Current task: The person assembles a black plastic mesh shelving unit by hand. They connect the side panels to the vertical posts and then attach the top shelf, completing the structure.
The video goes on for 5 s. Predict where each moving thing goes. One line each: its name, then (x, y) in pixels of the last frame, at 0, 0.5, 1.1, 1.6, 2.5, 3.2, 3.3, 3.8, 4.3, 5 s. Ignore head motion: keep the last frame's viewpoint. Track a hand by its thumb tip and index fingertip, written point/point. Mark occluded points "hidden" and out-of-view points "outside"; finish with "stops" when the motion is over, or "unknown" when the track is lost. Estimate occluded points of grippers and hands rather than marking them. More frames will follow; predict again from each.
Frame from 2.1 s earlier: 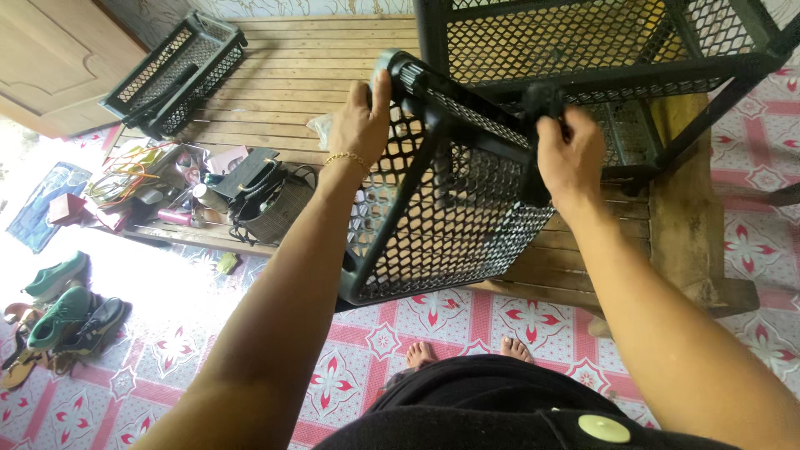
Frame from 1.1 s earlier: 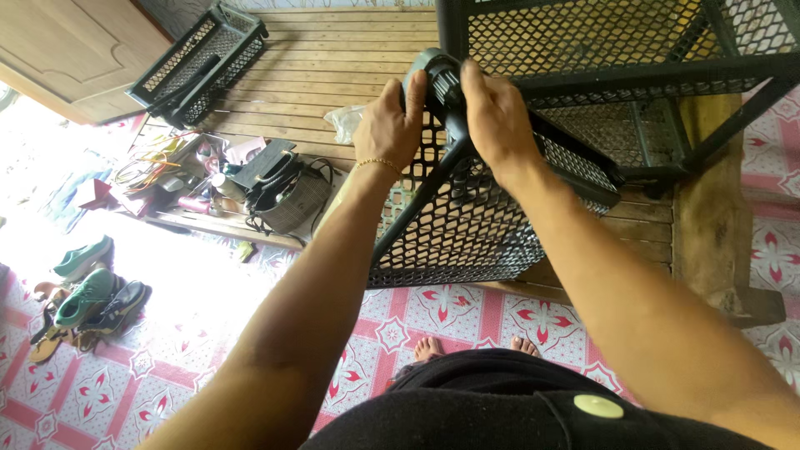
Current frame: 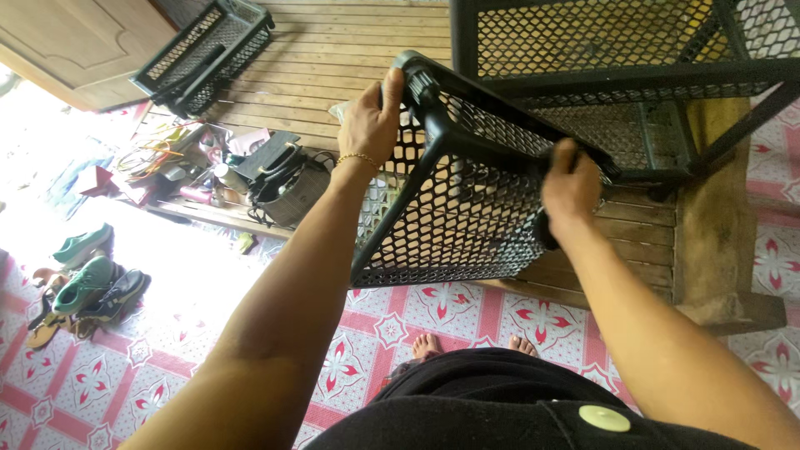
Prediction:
black plastic mesh shelf basket: (460, 185) (462, 193) (462, 190) (480, 193) (462, 195) (464, 198) (461, 196) (467, 195) (457, 197) (462, 199)
dark cleaning cloth: (545, 206) (461, 168) (463, 102) (499, 53) (486, 117) (487, 104) (488, 102) (533, 133) (530, 127) (526, 118)
left hand: (395, 72)/(393, 105) (402, 77)/(397, 109) (400, 76)/(400, 106) (439, 62)/(443, 77) (425, 47)/(408, 91) (420, 49)/(411, 83) (417, 49)/(404, 81) (413, 51)/(401, 83) (408, 58)/(394, 94) (404, 52)/(397, 85)
right hand: (560, 135)/(546, 163) (456, 111)/(445, 135) (463, 93)/(465, 133) (458, 41)/(503, 52) (497, 113)/(481, 121) (457, 104)/(441, 114) (458, 102)/(451, 99) (519, 131)/(524, 134) (463, 105)/(463, 112) (520, 121)/(524, 123)

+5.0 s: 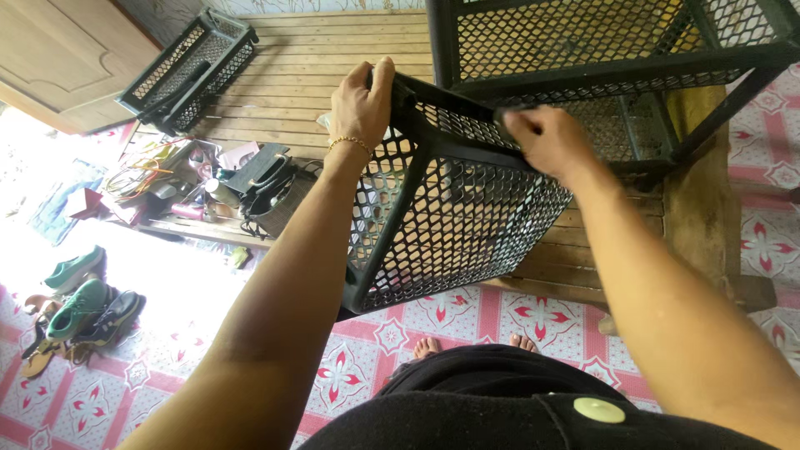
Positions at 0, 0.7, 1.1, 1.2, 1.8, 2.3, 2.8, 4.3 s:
dark cleaning cloth: (510, 119) (484, 124) (489, 117) (501, 116) (540, 138) (455, 157) (448, 166) (522, 122)
right hand: (504, 122)/(509, 123) (480, 130)/(484, 122) (471, 123)/(476, 116) (466, 119)/(480, 120) (569, 105)/(542, 115) (451, 114)/(448, 134) (459, 135)/(451, 143) (504, 160)/(493, 123)

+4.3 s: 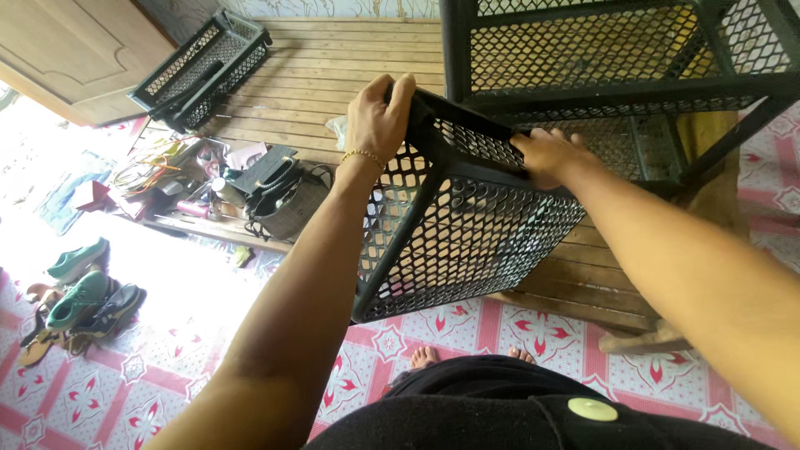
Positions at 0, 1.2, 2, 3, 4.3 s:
black plastic mesh shelf basket: (460, 210) (459, 202) (456, 206) (447, 210) (441, 245)
dark cleaning cloth: (535, 132) (494, 125) (552, 159) (542, 149) (503, 166)
left hand: (408, 75)/(397, 107) (408, 72)/(402, 89) (398, 74)/(389, 99) (368, 87)/(363, 111) (433, 166)/(399, 162)
right hand: (515, 170)/(506, 133) (487, 132)/(482, 133) (540, 150)/(555, 148) (547, 147)/(541, 136) (486, 180)/(484, 181)

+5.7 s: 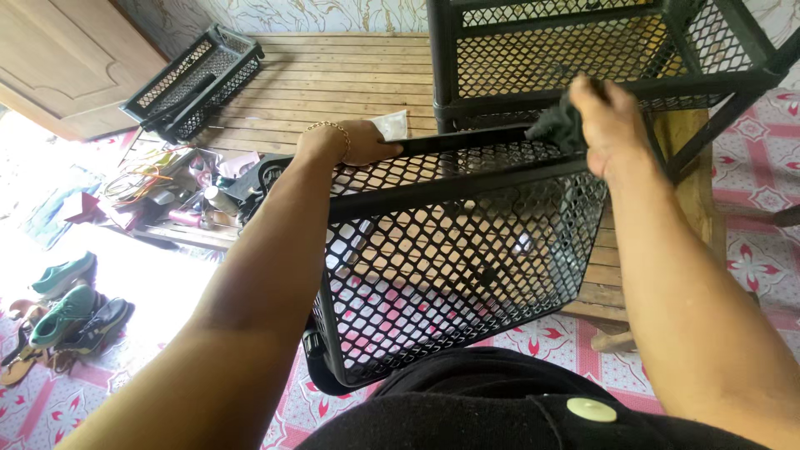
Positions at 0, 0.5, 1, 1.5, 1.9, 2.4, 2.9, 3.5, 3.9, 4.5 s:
black plastic mesh shelf basket: (450, 250) (460, 255) (462, 257) (455, 250) (450, 254) (440, 235) (450, 238) (448, 222) (460, 214) (449, 237)
dark cleaning cloth: (562, 122) (485, 118) (437, 142) (557, 125) (549, 142) (564, 129) (553, 118) (583, 123) (479, 118) (605, 117)
left hand: (401, 150)/(375, 151) (414, 151)/(385, 157) (404, 155)/(375, 162) (413, 150)/(384, 155) (415, 159)/(387, 159) (402, 150)/(379, 151) (420, 146)/(390, 157) (406, 139)/(381, 143) (420, 127)/(390, 138) (410, 140)/(378, 146)
right hand: (574, 83)/(568, 91) (449, 149)/(442, 137) (444, 172)/(430, 160) (519, 156)/(516, 150) (509, 169)/(502, 151) (574, 114)/(572, 114) (490, 152)/(508, 157) (607, 74)/(592, 80) (447, 153)/(449, 150) (651, 74)/(656, 98)

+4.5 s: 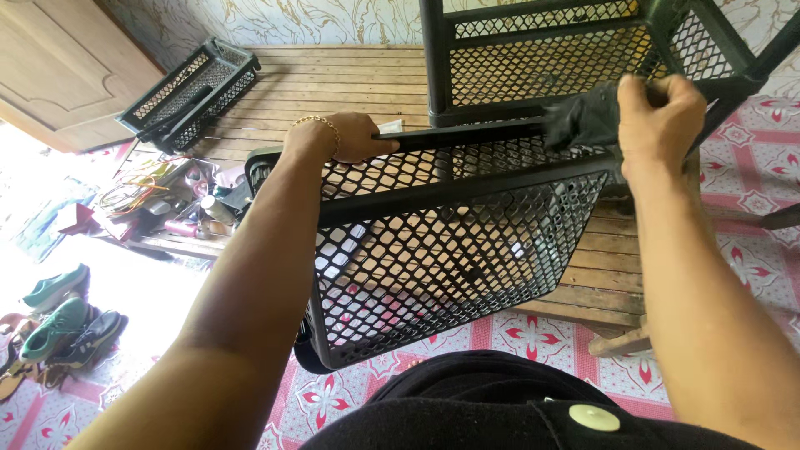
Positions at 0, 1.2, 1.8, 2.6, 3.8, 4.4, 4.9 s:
black plastic mesh shelf basket: (440, 240) (417, 243) (427, 262) (431, 263) (425, 260) (437, 253) (439, 253)
dark cleaning cloth: (588, 119) (537, 186) (531, 190) (529, 196) (564, 186) (491, 199) (566, 219)
left hand: (399, 146)/(368, 153) (414, 174)/(381, 172) (425, 195)/(400, 197) (443, 229)/(402, 207) (418, 229)/(382, 203) (423, 235)/(393, 204) (451, 222)/(422, 199)
right hand: (629, 77)/(635, 100) (488, 187)/(494, 195) (482, 204)/(488, 195) (475, 200)/(497, 210) (585, 155)/(584, 164) (481, 221)/(481, 212) (560, 226)/(561, 226)

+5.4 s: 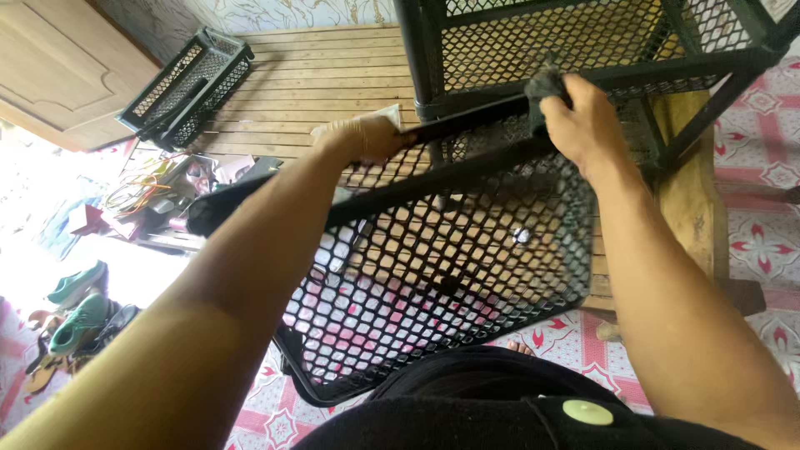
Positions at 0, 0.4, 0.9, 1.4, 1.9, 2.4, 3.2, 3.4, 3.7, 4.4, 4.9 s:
black plastic mesh shelf basket: (425, 244) (430, 233) (416, 230) (408, 218) (397, 216) (418, 209) (416, 210) (415, 215) (420, 205) (411, 199) (504, 203)
dark cleaning cloth: (545, 98) (527, 95) (502, 128) (555, 126) (591, 128) (587, 68) (595, 123) (596, 124) (576, 107) (585, 110) hidden
left hand: (410, 137)/(392, 153) (439, 115)/(413, 123) (432, 134)/(409, 142) (432, 130)/(418, 133) (399, 125)/(377, 141) (412, 112)/(389, 134) (424, 132)/(408, 142) (422, 135)/(410, 140) (413, 136)/(408, 140) (407, 149)/(400, 151) (490, 223)/(460, 193)
right hand: (550, 105)/(548, 101) (498, 116)/(505, 120) (482, 143)/(497, 143) (477, 136)/(491, 131) (628, 69)/(625, 93) (600, 29)/(622, 37) (517, 114)/(542, 102) (518, 119)/(541, 107) (498, 130)/(513, 111) (577, 124)/(578, 112) (551, 116)/(587, 126)

